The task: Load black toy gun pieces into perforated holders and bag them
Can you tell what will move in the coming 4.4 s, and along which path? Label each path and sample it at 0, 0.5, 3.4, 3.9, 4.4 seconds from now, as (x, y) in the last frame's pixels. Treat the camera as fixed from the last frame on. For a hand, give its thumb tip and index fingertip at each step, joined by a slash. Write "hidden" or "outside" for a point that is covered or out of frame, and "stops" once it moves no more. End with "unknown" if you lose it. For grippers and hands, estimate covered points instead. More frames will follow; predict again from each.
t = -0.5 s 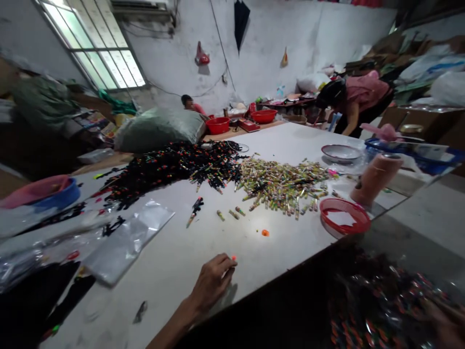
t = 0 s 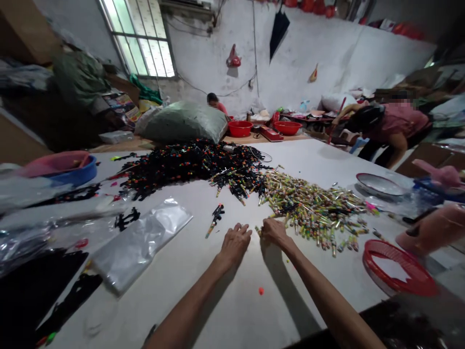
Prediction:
small yellow-green tube: (250, 242) (230, 244) hidden hidden hidden
left hand: (248, 243)/(252, 236) (234, 246)/(237, 244) (28, 293)/(16, 290) (19, 282)/(12, 278) (125, 303)/(149, 284)

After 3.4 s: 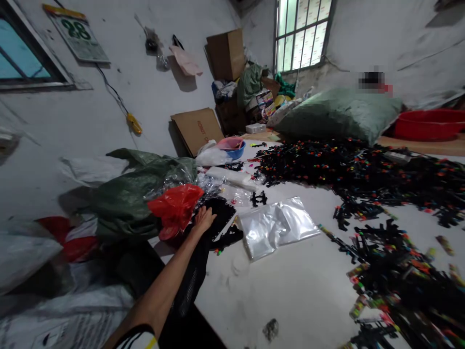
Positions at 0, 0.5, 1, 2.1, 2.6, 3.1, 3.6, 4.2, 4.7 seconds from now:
black perforated holder: hidden hidden (305, 297) outside outside outside outside outside outside
black toy gun: hidden hidden (391, 338) (391, 338) (362, 299) (320, 295) (320, 301) (323, 305) (324, 302)
black toy gun: hidden hidden hidden hidden hidden (382, 279) (403, 308) (349, 312) (376, 341)
left hand: (216, 215)/(213, 209) (216, 207)/(214, 202) (270, 280)/(287, 278) (323, 320)/(328, 297) (316, 318)/(322, 287) (319, 311)/(321, 298) (318, 312)/(320, 303) (315, 312)/(319, 305) (317, 312)/(322, 307)

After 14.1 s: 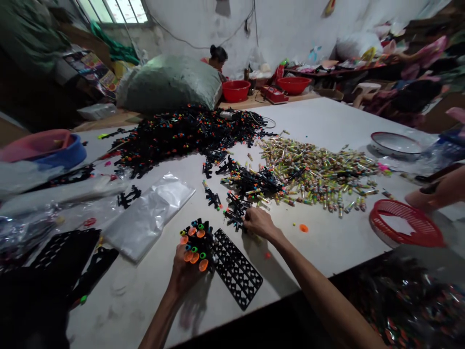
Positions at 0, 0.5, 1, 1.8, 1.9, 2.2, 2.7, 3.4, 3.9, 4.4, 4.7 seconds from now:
black perforated holder: (236, 269) (233, 271) (233, 261) (235, 270) (234, 268) (234, 257) (239, 259) (239, 258) (238, 258) (236, 255) (237, 258)
black toy gun: hidden hidden (231, 219) (224, 239) hidden hidden hidden hidden hidden hidden hidden
black toy gun: hidden hidden hidden hidden hidden hidden hidden (273, 208) (241, 211) hidden hidden
left hand: (197, 246)/(198, 240) (211, 236)/(218, 215) (213, 231)/(218, 209) (217, 229)/(221, 205) (217, 228)/(221, 205) (215, 226)/(219, 209) (215, 227)/(221, 209) (213, 228)/(220, 209) (213, 228)/(220, 209) stops
right hand: (248, 220)/(249, 222) (220, 227)/(223, 225) (238, 232)/(236, 227) (219, 245)/(217, 244) (219, 247)/(217, 245) (266, 204)/(264, 203) (265, 178)/(265, 178) (283, 226)/(282, 224) (223, 230)/(227, 227) (253, 214)/(251, 208) (267, 214)/(268, 214)

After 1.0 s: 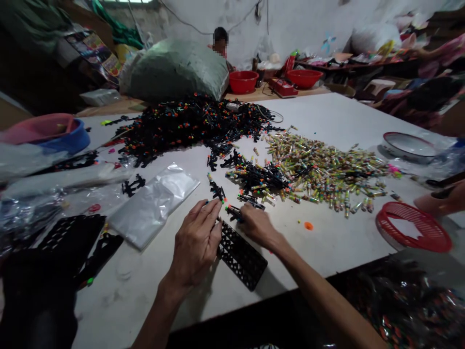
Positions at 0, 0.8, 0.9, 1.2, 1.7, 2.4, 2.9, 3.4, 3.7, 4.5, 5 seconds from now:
black toy gun: (235, 212) (228, 231) hidden hidden hidden hidden hidden hidden hidden hidden hidden
black toy gun: hidden hidden hidden hidden hidden (278, 203) (246, 205) hidden hidden hidden hidden
black toy gun: hidden hidden hidden hidden hidden hidden hidden hidden (265, 197) (249, 226) (222, 251)
right hand: (242, 225)/(240, 220) (222, 237)/(221, 236) (223, 239)/(221, 236) (271, 199)/(268, 198) (271, 173)/(271, 173) (287, 222)/(286, 220) (228, 222)/(231, 220) (258, 209)/(255, 202) (271, 209)/(273, 209) (232, 249)/(233, 244) (241, 232)/(239, 229)

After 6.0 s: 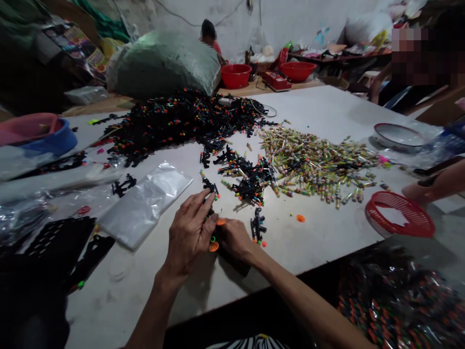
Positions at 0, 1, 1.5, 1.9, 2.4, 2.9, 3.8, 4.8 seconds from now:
black perforated holder: (234, 259) (238, 250) (234, 251) (234, 249) (226, 250) (234, 247) (234, 252) (236, 247)
black toy gun: hidden hidden hidden (268, 182) (244, 228) hidden hidden hidden
black toy gun: (257, 225) (257, 225) (257, 225) (257, 225) (257, 225) (257, 225) hidden (245, 200)
left hand: (215, 216)/(217, 195) (212, 215)/(218, 195) (212, 212)/(219, 195) (212, 214)/(218, 195) (214, 227)/(220, 205) (215, 228)/(219, 203) (213, 229)/(218, 203) (214, 228)/(220, 226)
right hand: (218, 235)/(217, 233) (219, 222)/(221, 221) (244, 177)/(239, 179) (288, 191)/(286, 192) (226, 246)/(229, 242) (256, 205)/(253, 199) (223, 235)/(225, 233) (239, 223)/(238, 220)

